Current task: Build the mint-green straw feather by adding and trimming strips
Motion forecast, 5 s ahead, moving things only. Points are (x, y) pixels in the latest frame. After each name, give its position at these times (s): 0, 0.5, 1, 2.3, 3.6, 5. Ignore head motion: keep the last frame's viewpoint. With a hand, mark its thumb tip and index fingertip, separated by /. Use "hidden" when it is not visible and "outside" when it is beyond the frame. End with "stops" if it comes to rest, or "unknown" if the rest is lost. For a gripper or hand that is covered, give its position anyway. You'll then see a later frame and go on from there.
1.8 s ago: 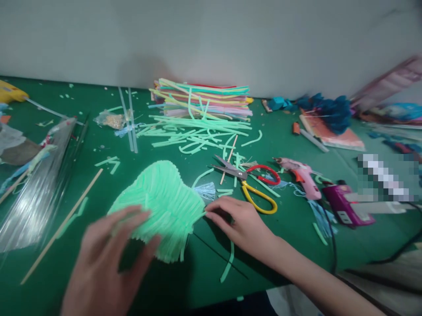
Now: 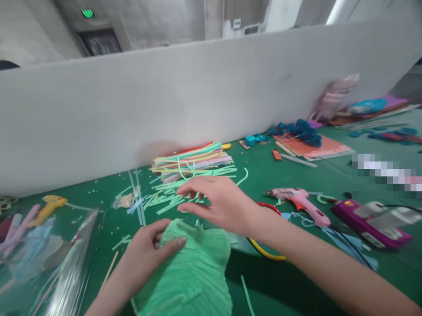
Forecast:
mint-green pipe-cleaner feather with wire stem: (187, 274) (187, 252) (184, 244) (188, 242) (178, 238) (174, 224)
left hand: (188, 235)/(189, 232) (182, 219)/(182, 211) (181, 212)/(176, 205) (170, 208)/(166, 209) (157, 208)/(152, 208) (156, 220)/(145, 219)
right hand: (181, 214)/(179, 203) (185, 207)/(185, 208) (194, 206)/(186, 199) (209, 183)/(208, 179) (201, 192)/(199, 192) (198, 178)/(208, 189)

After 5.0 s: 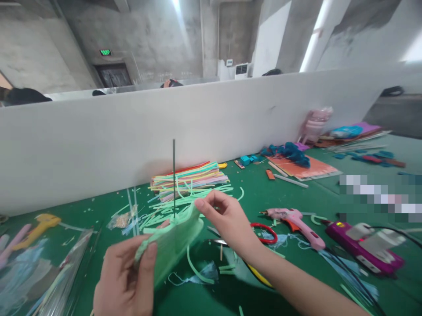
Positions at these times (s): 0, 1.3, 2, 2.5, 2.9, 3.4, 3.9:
mint-green pipe-cleaner feather with wire stem: (170, 246) outside outside outside outside outside outside
left hand: (153, 241)/(143, 240) (187, 276)/(179, 272) (188, 280)/(181, 278) (188, 282)/(182, 280) (186, 283)/(180, 278) outside outside
right hand: (194, 200)/(203, 211) (191, 267)/(194, 272) (197, 269)/(199, 280) (197, 283)/(198, 278) (198, 269)/(195, 278) (201, 301)/(201, 315) outside

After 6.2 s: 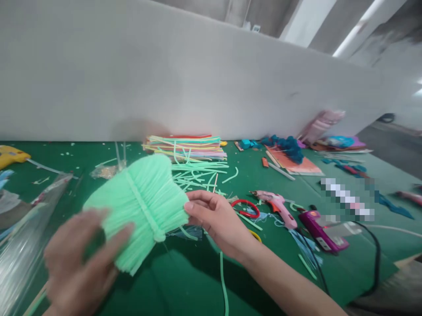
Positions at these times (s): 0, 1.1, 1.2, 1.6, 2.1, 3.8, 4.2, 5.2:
mint-green pipe-cleaner feather with wire stem: (138, 207) (137, 199) (136, 199) (135, 198) (132, 194) (144, 258) (139, 267) (134, 264)
left hand: (127, 240)/(128, 232) (131, 218)/(121, 198) (131, 218)/(121, 198) (132, 218)/(120, 197) (133, 216)/(118, 195) outside/(176, 308) (165, 315)/(184, 276) (174, 306)/(188, 276)
right hand: (184, 205)/(183, 200) (178, 238)/(173, 244) (179, 240)/(175, 244) (182, 241)/(186, 239) (185, 233)/(187, 233) (187, 313)/(186, 302) (199, 274)/(194, 274) (190, 273)/(194, 276)

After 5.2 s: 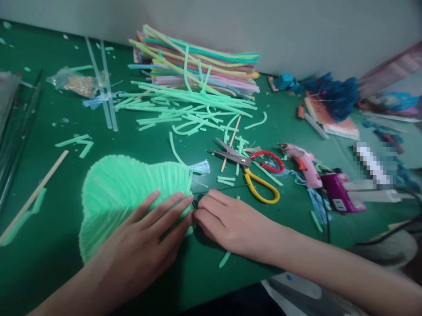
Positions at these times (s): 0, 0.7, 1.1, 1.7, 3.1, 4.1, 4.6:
mint-green pipe-cleaner feather with wire stem: (132, 202) (146, 218) (145, 234) (184, 270) (177, 287) stops
left hand: (181, 242)/(196, 218) (171, 201)/(163, 156) (156, 196)/(137, 184) (139, 230)/(147, 200) (187, 232)/(180, 206) (188, 235)/(181, 216) (190, 232)/(181, 214)
right hand: (201, 217)/(202, 219) (208, 225)/(205, 221) (209, 218)/(202, 215) (202, 212)/(193, 213) (187, 237)/(187, 236) (192, 232)/(190, 241) (196, 222)/(193, 234)

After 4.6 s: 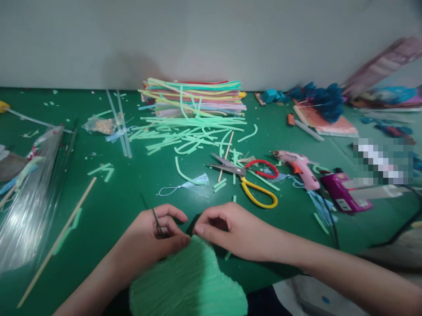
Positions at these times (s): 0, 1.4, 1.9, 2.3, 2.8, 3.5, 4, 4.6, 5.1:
mint-green pipe-cleaner feather with wire stem: (186, 285) (204, 266) (205, 269) (204, 269) (205, 272) (207, 274) (206, 275) (207, 274) (214, 272)
left hand: (194, 237)/(186, 223) (183, 219)/(177, 221) (184, 222)/(178, 225) (186, 222)/(176, 229) (184, 226)/(176, 233) (191, 234)/(186, 237) (189, 237)/(184, 241) (193, 239)/(182, 240) (189, 237)/(182, 238)
right hand: (198, 228)/(197, 239) (191, 232)/(197, 224) (200, 230)/(197, 229) (201, 233)/(194, 229) (199, 232)/(196, 232) (199, 235)/(194, 235) (198, 239)/(194, 239) (193, 243)/(192, 237) (194, 243)/(191, 232)

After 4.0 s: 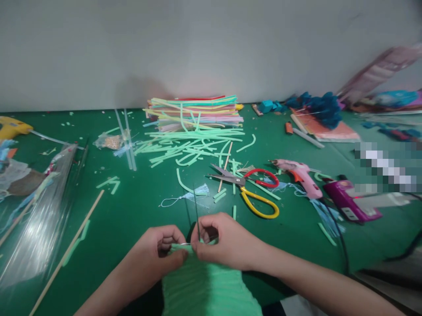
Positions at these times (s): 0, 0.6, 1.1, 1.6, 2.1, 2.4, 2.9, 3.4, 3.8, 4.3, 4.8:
mint-green pipe-cleaner feather with wire stem: (207, 289) (208, 287) (214, 285) (216, 284) (216, 284) (213, 285) (213, 283) (213, 285) (213, 286) (213, 288) (210, 283)
left hand: (190, 248)/(185, 253) (194, 251)/(183, 251) (189, 248)/(183, 249) (188, 245)/(184, 249) (178, 250)/(180, 246) (177, 249)/(179, 247) (186, 250)/(183, 253) (182, 250)/(179, 261) (183, 251)/(179, 253) (187, 251)/(179, 263) (184, 243)/(177, 257)
right hand: (198, 251)/(195, 250) (193, 254)/(193, 249) (193, 254)/(192, 243) (193, 255)/(192, 247) (192, 251)/(193, 246) (190, 258)/(190, 250) (190, 261)/(188, 249) (190, 267)/(186, 254) (188, 260)/(186, 251) (202, 245)/(201, 253) (222, 238)/(224, 240)

